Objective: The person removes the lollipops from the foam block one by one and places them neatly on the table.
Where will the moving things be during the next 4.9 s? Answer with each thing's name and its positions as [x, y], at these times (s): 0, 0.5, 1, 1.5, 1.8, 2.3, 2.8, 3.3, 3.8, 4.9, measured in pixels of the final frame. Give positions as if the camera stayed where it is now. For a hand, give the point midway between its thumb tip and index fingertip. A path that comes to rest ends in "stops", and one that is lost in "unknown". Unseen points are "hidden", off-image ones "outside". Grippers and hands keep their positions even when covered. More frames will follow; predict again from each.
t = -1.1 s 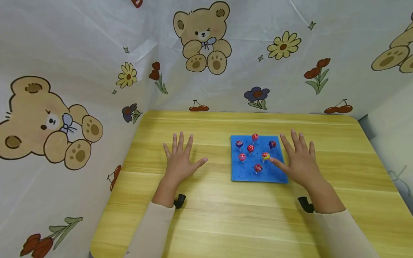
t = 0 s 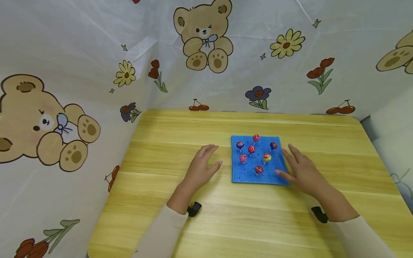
pink lollipop: [243, 158] [243, 158] [243, 158] [244, 159] [244, 159] [246, 158] [245, 157] [236, 154] [231, 156] [230, 163]
left hand: [223, 155] [240, 160] [247, 161] [249, 160] [249, 161] [250, 160] [249, 158] [241, 155] [236, 156] [233, 165]

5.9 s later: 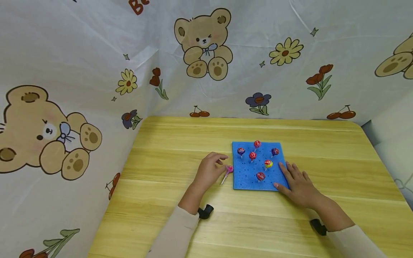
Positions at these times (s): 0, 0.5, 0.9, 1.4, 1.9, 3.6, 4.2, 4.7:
purple lollipop: [260, 176] [260, 176] [260, 176] [260, 176] [261, 177] [249, 170] [228, 162] [222, 164]
left hand: [230, 163] [234, 163] [244, 168] [260, 176] [266, 179] [255, 172] [233, 162] [227, 165]

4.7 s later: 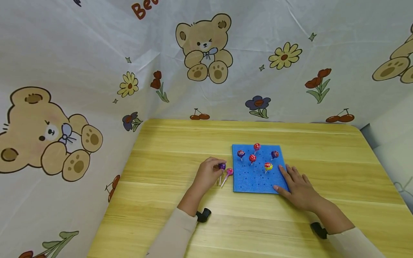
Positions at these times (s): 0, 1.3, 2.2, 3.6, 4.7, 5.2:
left hand: [227, 167] [227, 170] [227, 164] [244, 155] [247, 155] [247, 153]

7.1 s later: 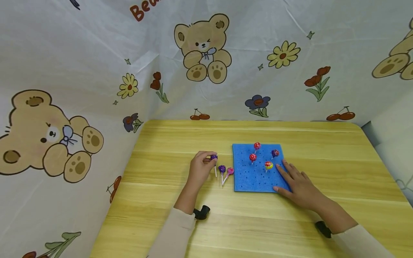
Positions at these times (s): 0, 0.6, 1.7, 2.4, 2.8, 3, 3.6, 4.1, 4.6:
purple lollipop: [214, 158] [213, 164] [215, 168] stops
left hand: [219, 157] [219, 164] [219, 168] [219, 161] [227, 159] [232, 160] [249, 162] [256, 159] [259, 156]

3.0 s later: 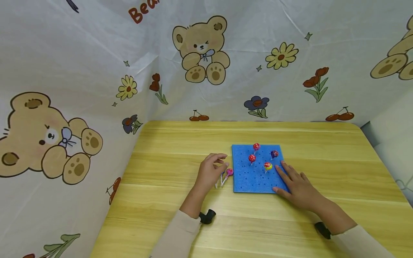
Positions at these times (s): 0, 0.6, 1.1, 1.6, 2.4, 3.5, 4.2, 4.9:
red lollipop: [252, 158] [252, 158] [252, 158] [252, 158] [253, 159] [250, 157] [241, 156] [227, 155]
left hand: [231, 161] [248, 163] [255, 160] [258, 157] [258, 160] [256, 157] [247, 156] [233, 154]

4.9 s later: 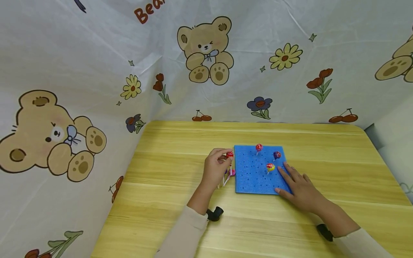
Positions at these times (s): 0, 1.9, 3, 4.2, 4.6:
red lollipop: [230, 155] [209, 167] [210, 169] stops
left hand: [236, 155] [213, 168] [214, 169] [216, 162] [226, 164]

